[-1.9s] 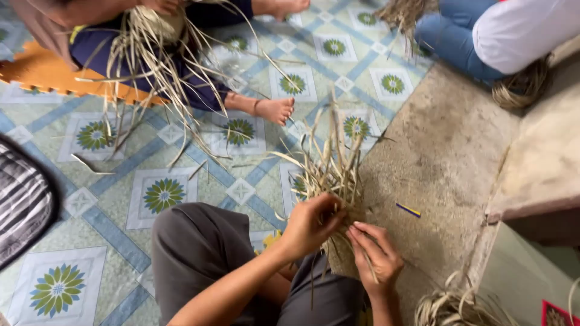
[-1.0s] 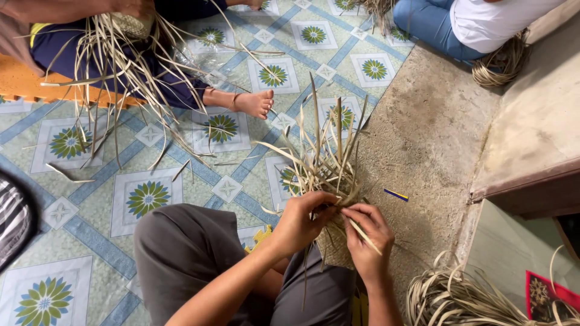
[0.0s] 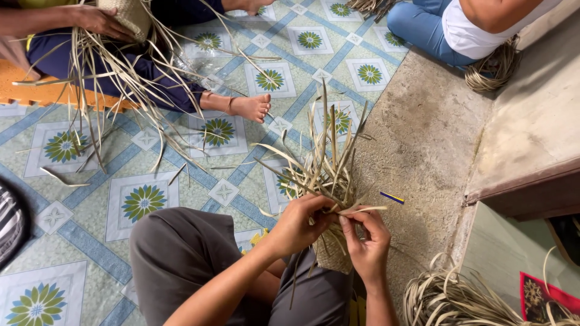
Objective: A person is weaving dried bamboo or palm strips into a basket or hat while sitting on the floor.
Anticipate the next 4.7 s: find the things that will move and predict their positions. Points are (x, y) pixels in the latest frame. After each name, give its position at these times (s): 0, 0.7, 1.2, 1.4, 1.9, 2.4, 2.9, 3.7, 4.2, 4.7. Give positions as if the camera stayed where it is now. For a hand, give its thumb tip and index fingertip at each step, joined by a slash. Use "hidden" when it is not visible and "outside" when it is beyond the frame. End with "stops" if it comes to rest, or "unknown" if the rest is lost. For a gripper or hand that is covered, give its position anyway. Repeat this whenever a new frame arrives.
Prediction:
partly woven palm-strip basket: (332, 210) (331, 210) (331, 209) (331, 209) (330, 209) (329, 209) (328, 206) (195, 67) (210, 93) (336, 203)
left hand: (327, 222)/(335, 208) (326, 217)/(331, 209) (331, 216)/(331, 214) (328, 216)/(331, 208) (327, 219)/(330, 210) (331, 217)/(339, 212) (329, 214)/(330, 209) (209, 89)/(207, 82) (235, 122)/(239, 115) (334, 210)/(333, 197)
right hand: (339, 220)/(341, 216) (335, 227)/(336, 222) (339, 216)/(340, 210) (343, 214)/(344, 206) (338, 218)/(341, 209) (336, 222)/(340, 210) (334, 226)/(336, 222) (332, 234)/(335, 219) (316, 229)/(317, 216) (353, 219)/(356, 206)

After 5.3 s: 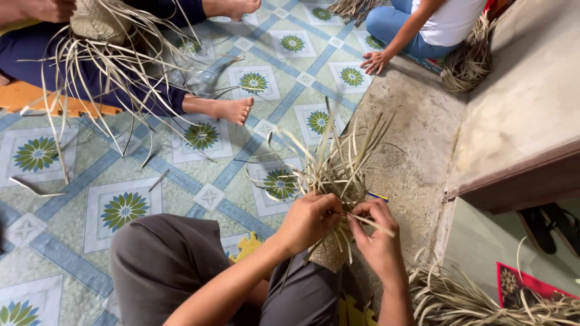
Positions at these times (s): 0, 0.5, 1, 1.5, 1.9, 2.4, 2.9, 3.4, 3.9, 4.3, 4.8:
right hand: (349, 220)/(354, 215) (344, 221)/(347, 206) (352, 212)/(352, 204) (336, 227)/(339, 224) (340, 225)/(343, 220) (348, 214)/(345, 202) (360, 208)/(358, 207) (341, 218)/(349, 209) (342, 226)/(341, 223) (342, 229)/(341, 222) (344, 215)/(341, 202)

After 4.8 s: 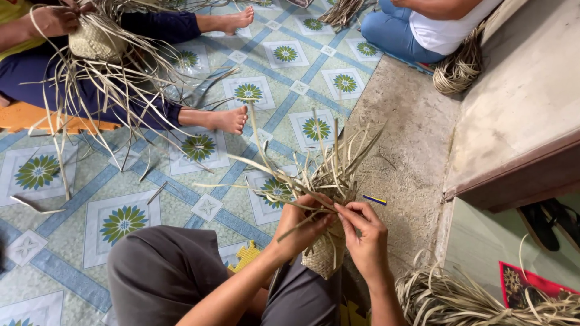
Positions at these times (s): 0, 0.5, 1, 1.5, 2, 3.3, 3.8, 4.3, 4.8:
left hand: (331, 218)/(332, 205) (335, 216)/(335, 208) (327, 211)/(330, 210) (331, 213)/(331, 209) (331, 221)/(329, 204) (331, 224)/(330, 220) (333, 225)/(335, 223) (335, 220)/(333, 214) (331, 224)/(338, 211)
right hand: (339, 218)/(335, 205) (340, 208)/(340, 201) (342, 217)/(346, 213) (326, 231)/(328, 226) (345, 225)/(343, 216) (340, 220)/(338, 208) (347, 228)/(345, 217) (345, 231)/(348, 232) (325, 224)/(318, 206)

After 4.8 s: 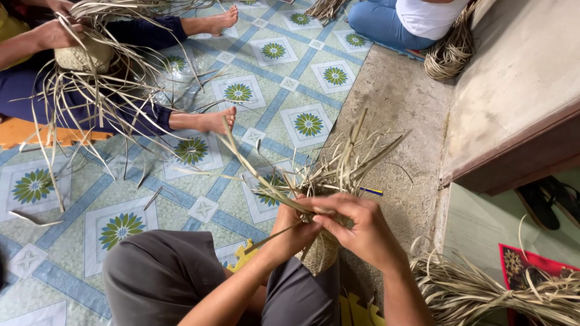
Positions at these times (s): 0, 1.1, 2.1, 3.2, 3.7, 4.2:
left hand: (323, 221)/(328, 207) (322, 213)/(323, 211) (325, 218)/(328, 208) (322, 213)/(321, 209) (318, 213)/(315, 214) (318, 227)/(324, 219)
right hand: (316, 221)/(306, 203) (330, 228)/(329, 225) (312, 246)/(315, 229) (337, 220)/(335, 212) (334, 226)/(344, 224) (329, 217)/(331, 211)

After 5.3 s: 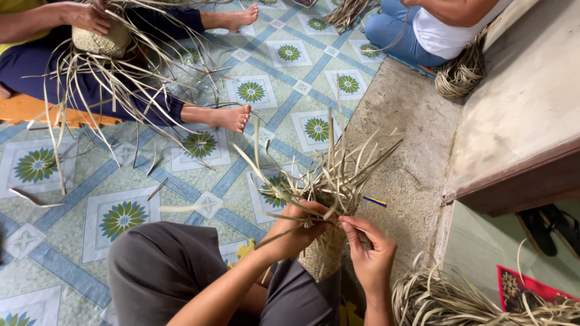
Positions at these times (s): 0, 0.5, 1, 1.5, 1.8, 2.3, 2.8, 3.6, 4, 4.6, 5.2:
left hand: (326, 229)/(332, 220) (335, 221)/(335, 217) (329, 220)/(333, 222) (331, 231)/(339, 222) (334, 228)/(337, 220) (332, 233)/(337, 225) (333, 229)/(331, 229) (332, 227)/(337, 224) (334, 219)/(332, 220) (339, 231)/(331, 233) (338, 227)/(337, 225)
right hand: (343, 228)/(344, 218) (338, 228)/(342, 218) (339, 227)/(336, 221) (343, 227)/(344, 218) (354, 220)/(354, 211) (352, 211)/(354, 211) (347, 230)/(346, 211) (351, 227)/(352, 222) (327, 246)/(331, 242) (356, 209)/(353, 195) (306, 254)/(310, 249)

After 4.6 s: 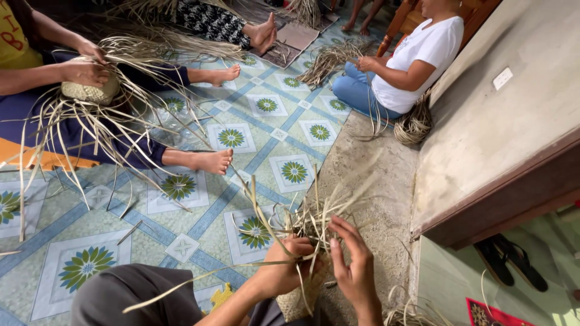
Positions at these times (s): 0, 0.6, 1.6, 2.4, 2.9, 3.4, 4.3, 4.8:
left hand: (316, 265)/(309, 267) (316, 261)/(315, 259) (315, 265)/(307, 266) (312, 268)/(314, 256) (311, 257)/(311, 255) (314, 265)/(314, 253) (308, 270)/(301, 255) (320, 274)/(314, 269)
right hand: (332, 242)/(328, 229) (285, 292)/(289, 286) (319, 269)/(316, 254) (316, 264)/(317, 260) (315, 265)/(317, 266) (318, 262)/(321, 265) (316, 272)/(321, 248) unknown

